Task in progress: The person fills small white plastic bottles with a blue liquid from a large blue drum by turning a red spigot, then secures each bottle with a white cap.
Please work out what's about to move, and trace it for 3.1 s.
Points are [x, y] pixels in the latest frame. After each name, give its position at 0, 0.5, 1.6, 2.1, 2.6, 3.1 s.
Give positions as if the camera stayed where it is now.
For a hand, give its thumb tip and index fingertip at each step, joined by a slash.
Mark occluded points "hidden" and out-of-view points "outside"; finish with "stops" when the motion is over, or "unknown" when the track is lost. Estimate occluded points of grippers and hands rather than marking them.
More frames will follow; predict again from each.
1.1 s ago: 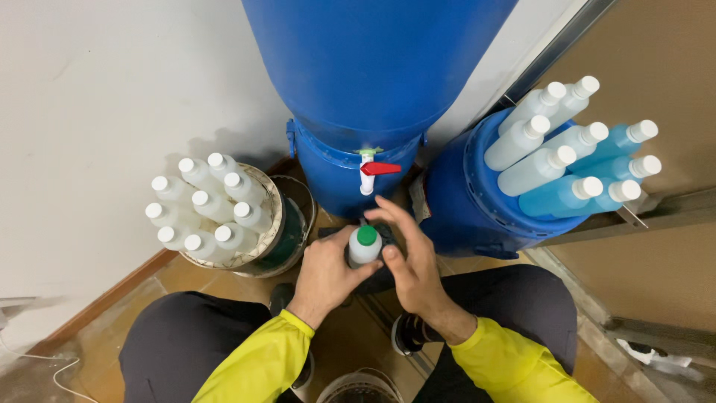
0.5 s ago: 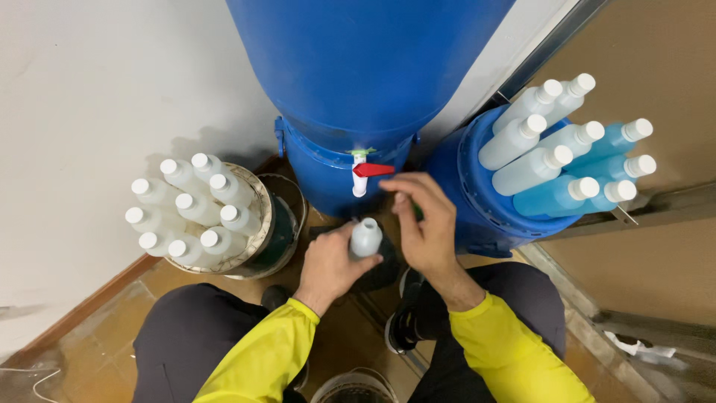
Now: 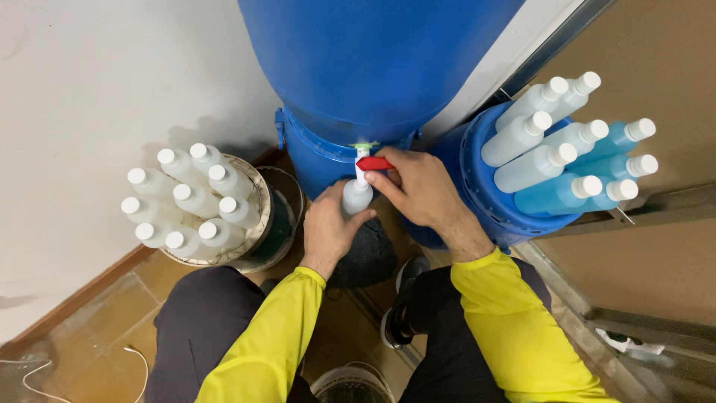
right hand: [369, 169]/[373, 164] [358, 178]/[381, 204] [363, 312]/[376, 301] stops

